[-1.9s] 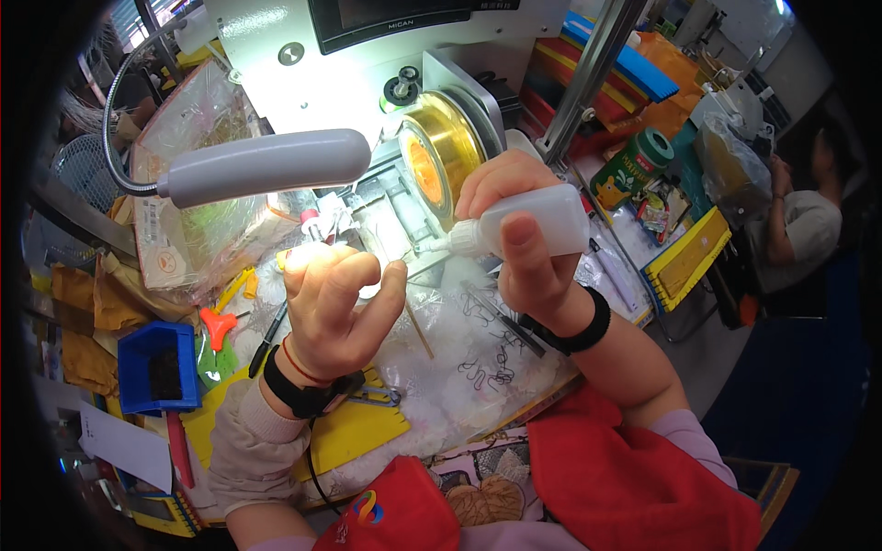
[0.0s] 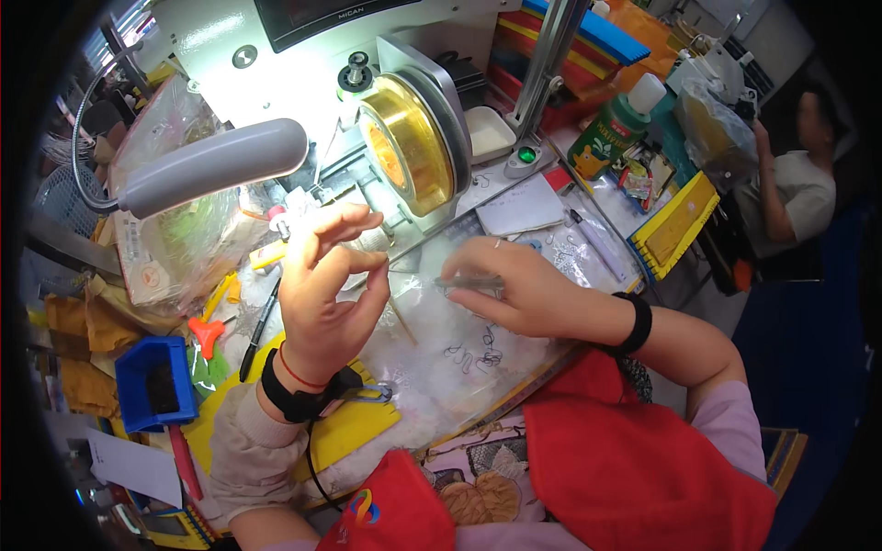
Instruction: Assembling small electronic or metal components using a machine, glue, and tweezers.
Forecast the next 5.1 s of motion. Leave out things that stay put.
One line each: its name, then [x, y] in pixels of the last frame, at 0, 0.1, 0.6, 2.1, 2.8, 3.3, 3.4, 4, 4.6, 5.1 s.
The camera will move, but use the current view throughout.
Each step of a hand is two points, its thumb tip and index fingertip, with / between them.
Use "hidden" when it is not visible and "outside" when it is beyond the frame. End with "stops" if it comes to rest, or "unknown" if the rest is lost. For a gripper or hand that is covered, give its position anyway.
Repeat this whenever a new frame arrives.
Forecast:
metal tweezers: [471, 284] [479, 279] [494, 279] [492, 333] stops
left hand: [376, 266]/[375, 261] [373, 263]/[375, 257] [374, 262]/[371, 260] [453, 192]/[450, 184] [437, 238]/[436, 224] [492, 262]/[515, 248] [485, 253]/[512, 223] [713, 417]/[719, 402] [735, 392]/[741, 383] [689, 356]/[699, 347]
right hand: [458, 294]/[461, 277] [455, 289]/[457, 276] [440, 284]/[430, 255] [497, 181]/[493, 165] unknown

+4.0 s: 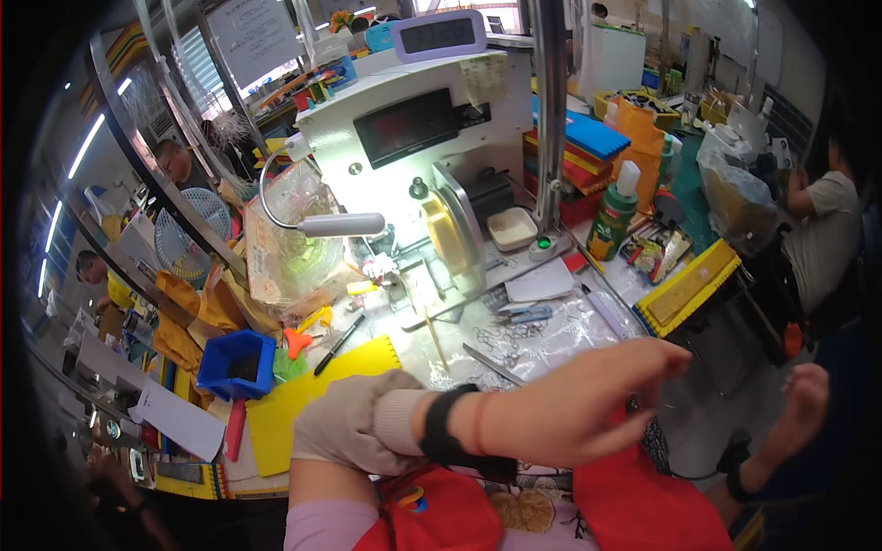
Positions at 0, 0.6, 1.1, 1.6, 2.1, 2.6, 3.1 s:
left hand: [644, 418]/[646, 402] [707, 420]/[714, 412] [677, 401]/[685, 391] [675, 314]/[682, 306] [687, 305]/[688, 298] [662, 328]/[666, 315] [463, 384]/[458, 355]
right hand: [798, 385]/[801, 378] [709, 418]/[722, 412] [688, 406]/[694, 400] [710, 294]/[709, 296] [704, 318]/[707, 317] [692, 335]/[708, 314] [494, 362]/[498, 352]

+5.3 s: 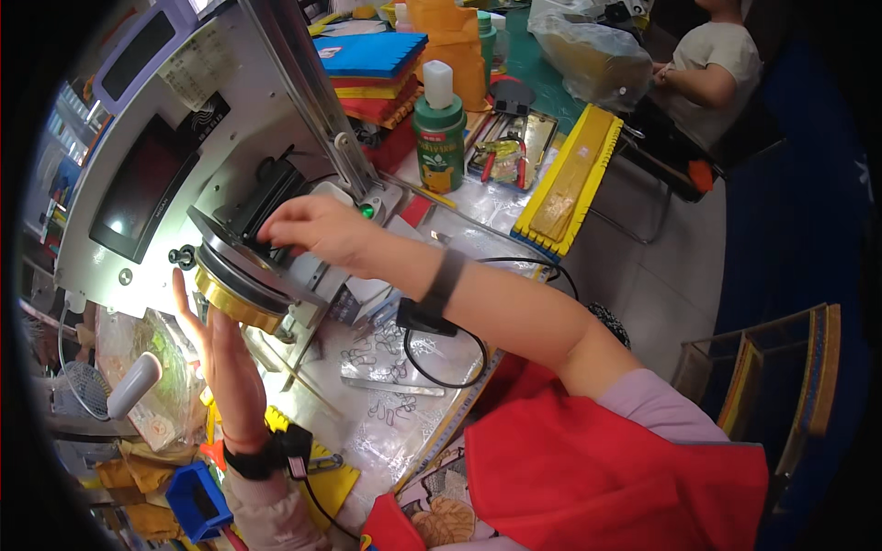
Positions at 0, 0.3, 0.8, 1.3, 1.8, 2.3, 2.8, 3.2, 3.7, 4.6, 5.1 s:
left hand: [225, 309]/[192, 271] [228, 310]/[185, 263] [319, 432]/[314, 416] [361, 373]/[355, 367] [371, 371]/[354, 368] [351, 403]/[334, 402] [225, 331]/[203, 331] [190, 397]/[180, 384] [234, 397]/[211, 381] [273, 336]/[232, 297] [215, 369]/[213, 366]
right hand: [271, 234]/[262, 238] [264, 255]/[255, 245] [443, 348]/[419, 337] [402, 352]/[386, 349] [394, 355]/[373, 354] [357, 384]/[350, 379] [243, 404]/[237, 397] [219, 322]/[222, 319] [220, 332]/[229, 326] [317, 528]/[318, 515] [338, 517]/[335, 499]

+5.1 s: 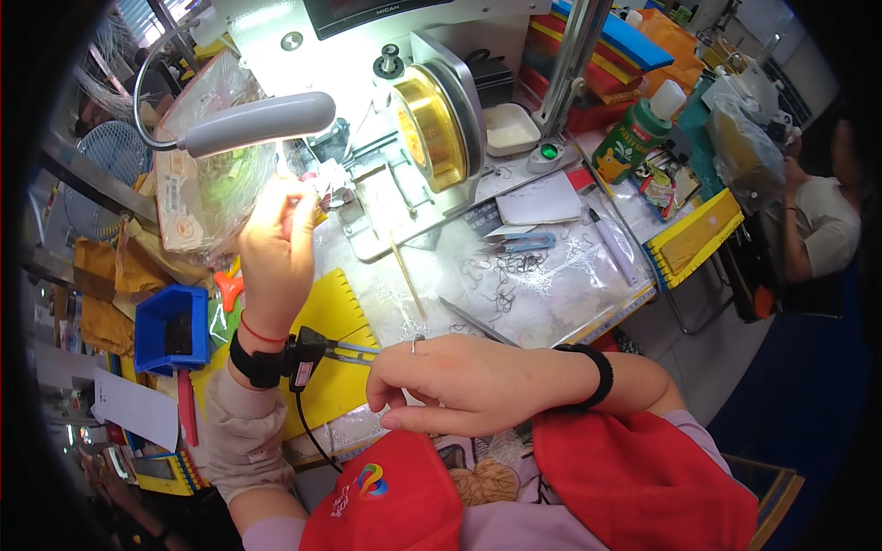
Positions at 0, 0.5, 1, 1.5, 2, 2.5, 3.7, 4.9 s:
thin wooden stick: [402, 267] [402, 267] [402, 267] [402, 267] [402, 267] [402, 267] [402, 267] [411, 228]
left hand: [317, 202]/[316, 197] [293, 193]/[296, 202] [293, 189]/[297, 197] [314, 196]/[311, 203] [318, 218]/[321, 160] [305, 254]/[286, 212] [340, 143]/[359, 129] [303, 148]/[311, 135]
right hand: [393, 428]/[395, 406] [378, 410]/[370, 388] [362, 345]/[359, 322] [357, 180]/[359, 167] [350, 170]/[357, 173] [351, 171]/[364, 171] [358, 192]/[359, 201] [407, 277]/[417, 258]

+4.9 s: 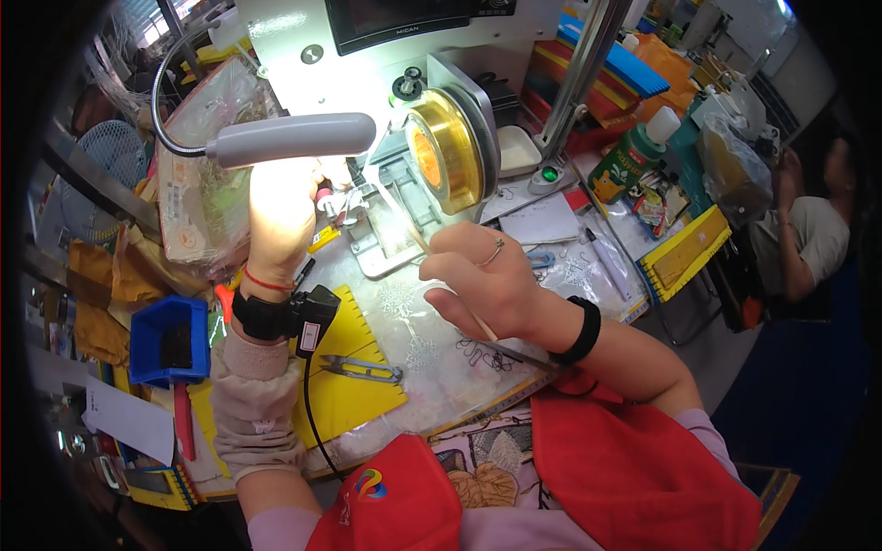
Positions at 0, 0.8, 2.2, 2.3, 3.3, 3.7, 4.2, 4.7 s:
thin wooden stick: [426, 248] [407, 288] stops
left hand: [315, 163]/[324, 151] [330, 190]/[342, 192] [315, 243]/[329, 240] [315, 235]/[329, 235] [241, 212]/[253, 226] [285, 222]/[295, 227] [303, 225]/[310, 226] [312, 227]/[321, 230]
right hand: [422, 295]/[433, 277] [468, 476]/[449, 466] [654, 260]/[653, 251] [660, 259]/[656, 254] unknown

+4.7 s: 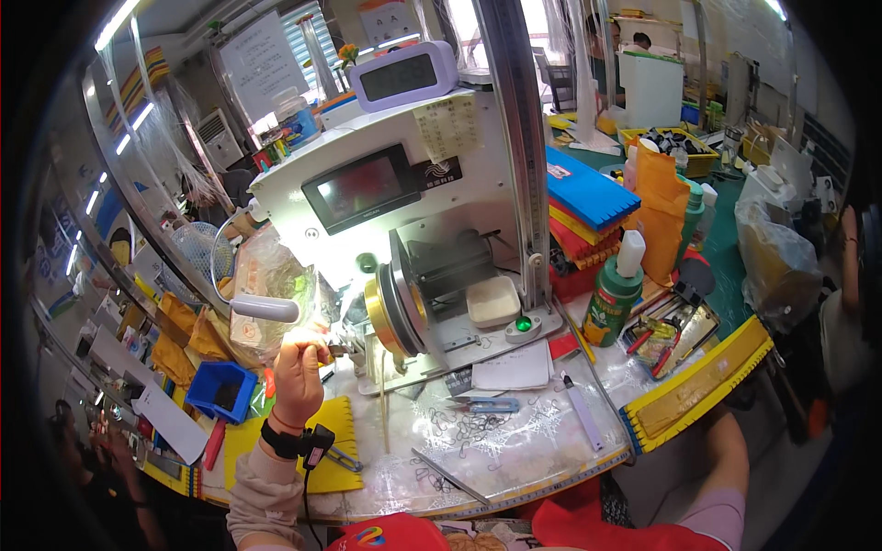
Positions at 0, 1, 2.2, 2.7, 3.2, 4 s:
left hand: [312, 348]/[318, 351] [312, 344]/[318, 344] [315, 336]/[321, 327] [316, 338]/[320, 331] [314, 337]/[320, 336] [295, 325]/[295, 313]

